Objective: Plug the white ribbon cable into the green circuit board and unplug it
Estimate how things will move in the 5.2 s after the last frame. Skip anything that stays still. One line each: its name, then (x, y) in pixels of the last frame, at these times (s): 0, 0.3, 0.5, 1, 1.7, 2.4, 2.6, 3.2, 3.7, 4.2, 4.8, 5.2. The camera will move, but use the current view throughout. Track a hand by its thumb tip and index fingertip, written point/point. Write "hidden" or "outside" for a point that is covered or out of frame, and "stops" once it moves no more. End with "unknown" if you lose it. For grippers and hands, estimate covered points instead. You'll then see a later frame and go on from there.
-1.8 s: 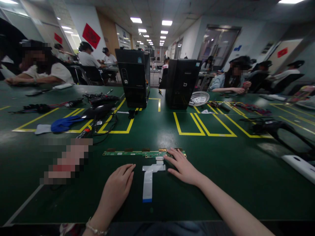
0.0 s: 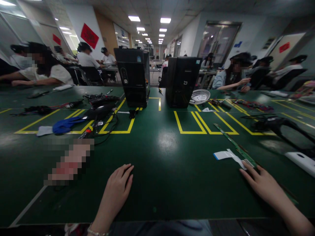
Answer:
white ribbon cable: hidden hidden (237, 144) (238, 143) (227, 146) (215, 149) (184, 159) (143, 182) (152, 172) stops
long green circuit board: hidden hidden (253, 146) (253, 146) (254, 147) (255, 147) (255, 147) (255, 147) (255, 147) (255, 146) (245, 143) (232, 148)
left hand: (132, 176)/(133, 166) (132, 175)/(133, 166) (131, 176)/(134, 166) (132, 175)/(134, 166) (132, 175)/(134, 166) (132, 175)/(133, 166) (132, 175)/(133, 166) (137, 176)/(139, 167) (153, 180)/(158, 171) stops

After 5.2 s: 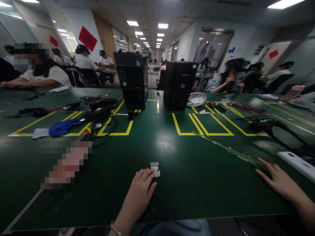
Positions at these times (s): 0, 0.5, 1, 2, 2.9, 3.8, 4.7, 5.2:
white ribbon cable: (152, 173) (151, 173) (151, 174) (151, 174) (158, 170) (157, 169) (153, 174) (152, 174)
long green circuit board: (228, 149) (196, 143) (156, 146) (149, 149) (147, 154) stops
left hand: (154, 182)/(157, 172) (154, 182)/(157, 172) (154, 182)/(157, 173) (154, 182)/(157, 172) (164, 178)/(165, 166) (168, 180)/(166, 165) (165, 178)/(165, 164) (162, 176)/(165, 164)
right hand: (256, 168)/(258, 158) (220, 158)/(219, 148) (180, 157)/(178, 146) (169, 162)/(166, 152) (170, 165)/(165, 156) (170, 165)/(165, 156) (171, 167)/(165, 156) (171, 168)/(165, 156)

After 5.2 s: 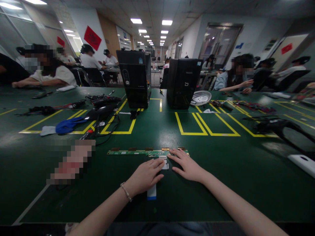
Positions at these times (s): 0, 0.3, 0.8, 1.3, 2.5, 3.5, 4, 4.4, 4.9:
white ribbon cable: (154, 174) (154, 174) (154, 174) (154, 174) (231, 150) (235, 142) stops
long green circuit board: (148, 153) (149, 153) (148, 152) (148, 152) (248, 151) (251, 144) (251, 143) (250, 144) (253, 145)
left hand: (163, 176)/(167, 164) (163, 172)/(166, 163) (141, 176)/(144, 165) (137, 176)/(140, 167) (137, 176)/(140, 166) unknown
right hand: (173, 169)/(167, 155) (173, 169)/(167, 156) (173, 166)/(167, 155) (170, 173)/(162, 160) (242, 163)/(247, 159) (248, 152)/(251, 150) stops

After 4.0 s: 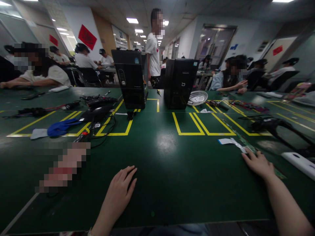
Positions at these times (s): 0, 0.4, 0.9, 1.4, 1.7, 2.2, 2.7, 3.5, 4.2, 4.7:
white ribbon cable: (232, 142) (232, 143) (232, 143) (202, 150) (162, 171) (148, 181) stops
long green circuit board: (247, 143) (246, 143) (249, 145) (249, 145) (249, 145) (249, 145) (249, 145) (248, 143) (230, 149) (217, 148)
right hand: (243, 152)/(246, 149) (244, 152)/(247, 151) (243, 153)/(246, 149) (214, 154)/(210, 148) (175, 170)/(169, 165) (166, 179)/(157, 174) (176, 175)/(167, 163) (246, 153)/(253, 154) (246, 167)/(247, 160) unknown

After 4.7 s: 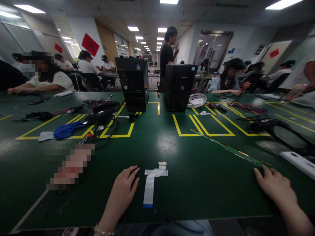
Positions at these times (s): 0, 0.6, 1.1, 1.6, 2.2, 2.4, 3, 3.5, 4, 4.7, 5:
white ribbon cable: (151, 180) (151, 180) (151, 180) (151, 180) (151, 180) (151, 180) (153, 174) stops
long green circuit board: (216, 148) (202, 148) (157, 148) (148, 150) (150, 151) (149, 154) (148, 158) stops
left hand: (137, 178)/(139, 168) (137, 178)/(139, 169) (137, 178)/(140, 168) (137, 178)/(140, 168) (137, 178)/(140, 168) (140, 179)/(143, 170) (167, 182)/(168, 172) (169, 183)/(168, 170) (168, 182)/(168, 170) (168, 185)/(168, 168) (166, 186)/(168, 168)

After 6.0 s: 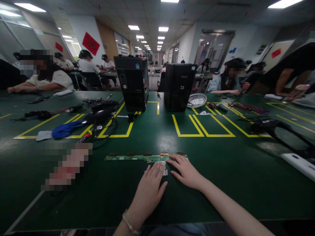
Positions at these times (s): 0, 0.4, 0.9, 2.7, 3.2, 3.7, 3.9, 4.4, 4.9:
white ribbon cable: (158, 172) (152, 181) (152, 181) (242, 152) (242, 151) (245, 159) (246, 163) (248, 164) (228, 174)
long green circuit board: (146, 158) (146, 158) (146, 158) (256, 151) stops
left hand: (163, 180)/(165, 166) (131, 183)/(134, 171) (135, 180)/(137, 169) stops
right hand: (172, 172)/(166, 161) (174, 168)/(164, 165) (170, 173)/(160, 167) (256, 166)/(259, 161) (255, 164)/(259, 161) unknown

